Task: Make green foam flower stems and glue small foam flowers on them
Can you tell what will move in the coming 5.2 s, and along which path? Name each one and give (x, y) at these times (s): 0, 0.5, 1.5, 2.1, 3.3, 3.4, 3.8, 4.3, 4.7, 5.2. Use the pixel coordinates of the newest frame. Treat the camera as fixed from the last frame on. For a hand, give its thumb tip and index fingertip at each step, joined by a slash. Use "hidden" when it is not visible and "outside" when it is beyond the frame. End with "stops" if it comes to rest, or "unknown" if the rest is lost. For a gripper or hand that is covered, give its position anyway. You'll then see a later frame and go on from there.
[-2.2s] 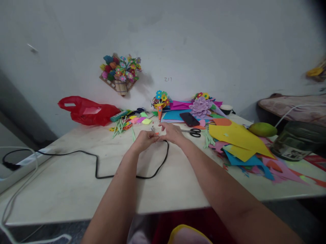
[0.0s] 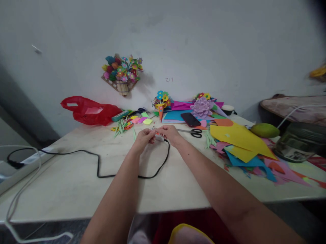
left hand: (157, 131)/(154, 135) (157, 132)/(156, 135) (156, 130)/(157, 133) (156, 132)/(154, 133) (158, 135)/(156, 137) (158, 136)/(156, 137) (158, 135)/(156, 138) (158, 135)/(157, 137) (160, 137)/(157, 138) (157, 133)/(157, 136)
right hand: (156, 129)/(157, 132) (156, 131)/(158, 133) (156, 132)/(165, 134) (156, 133)/(164, 133) (156, 135)/(163, 134) (156, 135)/(163, 134) (156, 135)/(163, 134) (156, 135)/(163, 135) (156, 137)/(163, 135) (159, 133)/(165, 132)

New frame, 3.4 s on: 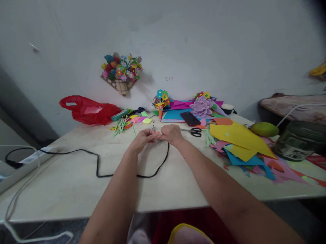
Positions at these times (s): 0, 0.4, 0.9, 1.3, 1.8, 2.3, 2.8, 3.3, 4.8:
light green foam strip: (134, 131) (134, 131) (134, 131) (134, 131) (134, 131) (134, 131) (134, 131) (127, 141) (129, 128)
left hand: (158, 135)/(156, 137) (158, 135)/(156, 137) (158, 134)/(156, 137) (159, 136)/(156, 137) (157, 133)/(157, 135) (157, 132)/(159, 136) (169, 142)/(164, 144) (141, 125)/(137, 130) (138, 132)/(136, 136)
right hand: (155, 134)/(162, 133) (156, 134)/(162, 133) (155, 134)/(163, 134) (156, 136)/(163, 134) (158, 132)/(165, 132) (163, 123)/(163, 133) (162, 128)/(165, 129) (164, 127)/(167, 134) (140, 147)/(138, 143)

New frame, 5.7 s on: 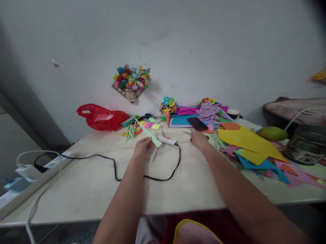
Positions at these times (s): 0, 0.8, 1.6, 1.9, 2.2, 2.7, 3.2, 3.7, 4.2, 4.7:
black-handled scissors: (190, 134) (187, 136) (163, 145) stops
light green foam strip: (149, 135) (148, 135) (140, 134) stops
left hand: (152, 138)/(151, 138) (151, 139)/(150, 139) (142, 137)/(142, 136) (142, 136)/(141, 135) (143, 136)/(142, 135) stops
right hand: (195, 139)/(192, 138) (192, 138)/(191, 136) (161, 143)/(161, 148) (160, 146)/(162, 150) stops

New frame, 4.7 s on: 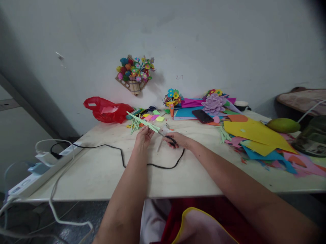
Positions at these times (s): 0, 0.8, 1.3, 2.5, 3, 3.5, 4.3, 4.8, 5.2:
light green foam strip: (146, 123) (146, 123) (146, 123) (147, 124) (148, 124) (148, 124) (149, 126) (150, 127) (150, 128)

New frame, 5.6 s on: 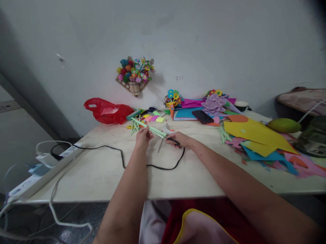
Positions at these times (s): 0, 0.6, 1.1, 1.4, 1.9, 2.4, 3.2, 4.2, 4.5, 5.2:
right hand: (165, 142)/(166, 143) (165, 142)/(167, 144) (166, 141)/(167, 143) (165, 141)/(168, 143) (166, 141)/(168, 143) (165, 141)/(168, 143) (166, 144)/(163, 133) (166, 140)/(166, 142) stops

